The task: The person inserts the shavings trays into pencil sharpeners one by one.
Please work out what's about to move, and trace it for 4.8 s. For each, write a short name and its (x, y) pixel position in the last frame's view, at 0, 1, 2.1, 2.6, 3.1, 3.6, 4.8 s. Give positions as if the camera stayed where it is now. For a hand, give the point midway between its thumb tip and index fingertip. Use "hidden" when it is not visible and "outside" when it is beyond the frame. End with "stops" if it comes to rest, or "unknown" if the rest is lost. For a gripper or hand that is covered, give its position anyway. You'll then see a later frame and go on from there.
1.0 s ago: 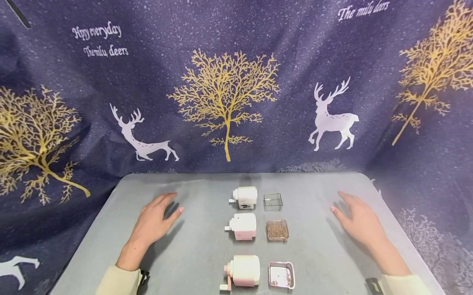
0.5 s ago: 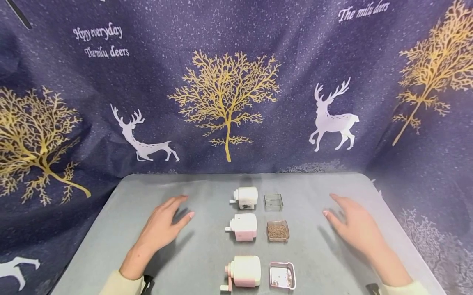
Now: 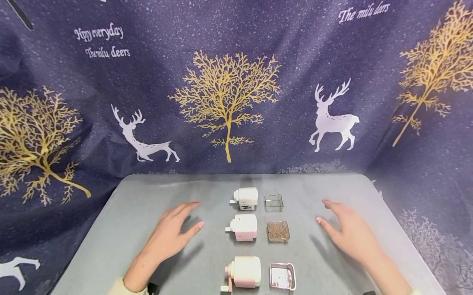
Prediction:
clear shavings tray with pink rim: (282, 276) (282, 276) (282, 276) (282, 277) (282, 278) (280, 276) (269, 274)
left hand: (200, 214) (232, 243) (244, 265) (244, 273) stops
right hand: (320, 210) (297, 234) (285, 268) (283, 279) (284, 282) (283, 282) (271, 281)

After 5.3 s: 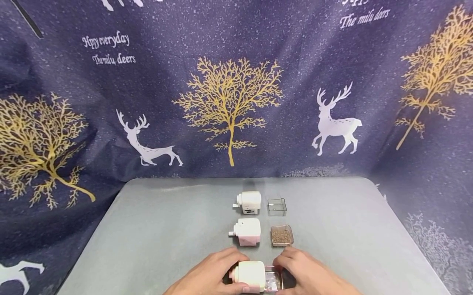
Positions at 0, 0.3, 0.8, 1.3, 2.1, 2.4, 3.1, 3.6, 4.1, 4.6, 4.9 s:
right hand: (272, 285) (271, 286) (267, 285) (266, 285) (264, 285) (258, 285) (256, 283) (252, 280) (252, 282) (254, 285) (255, 286)

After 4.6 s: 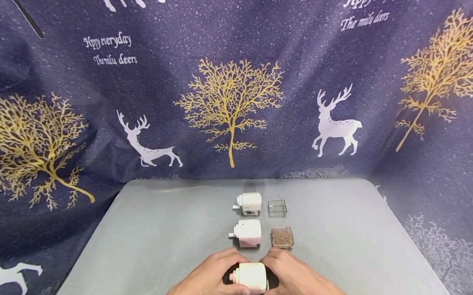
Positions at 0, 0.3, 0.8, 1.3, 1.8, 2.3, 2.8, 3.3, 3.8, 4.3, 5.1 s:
left hand: (249, 280) (249, 281) (250, 281) (250, 280) (249, 280) (250, 281) (249, 279) (249, 279) (246, 274) (242, 266) (236, 252)
right hand: (255, 287) (256, 288) (255, 288) (253, 288) (252, 287) (253, 286) (254, 286) (254, 283) (259, 280) (268, 261) (279, 243)

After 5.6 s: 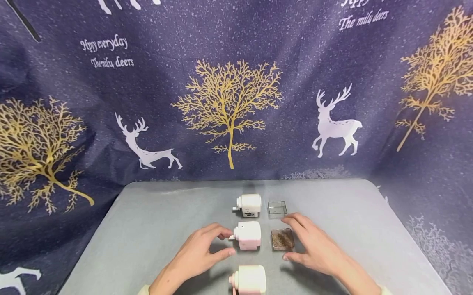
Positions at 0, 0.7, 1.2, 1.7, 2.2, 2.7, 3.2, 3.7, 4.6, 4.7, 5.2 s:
clear tray with brown shavings: (282, 239) (282, 239) (282, 239) (281, 239) (281, 240) (279, 239) (273, 239) (269, 239) stops
left hand: (232, 245) (233, 234) (239, 231) stops
right hand: (282, 239) (281, 236) (281, 238) (283, 239) (284, 240) (281, 239) (276, 239) (270, 239) (267, 239) stops

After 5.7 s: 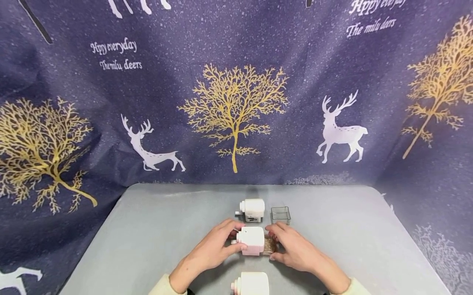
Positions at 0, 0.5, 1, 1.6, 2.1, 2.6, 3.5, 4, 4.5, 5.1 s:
right hand: (267, 244) (264, 244) (262, 244) (261, 244) (259, 244) (258, 244) stops

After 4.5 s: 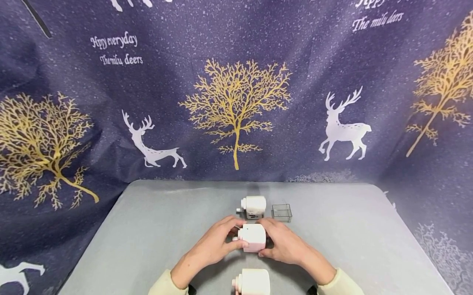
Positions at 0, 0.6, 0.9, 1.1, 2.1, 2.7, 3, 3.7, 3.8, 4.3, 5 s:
left hand: (247, 235) (247, 235) (247, 235) (247, 234) (240, 220) (238, 211) (238, 207) (243, 202) (243, 201) stops
right hand: (256, 241) (256, 240) (258, 241) (259, 240) (273, 223) (278, 213) (281, 210) (285, 207) (285, 207) (288, 209) (287, 211)

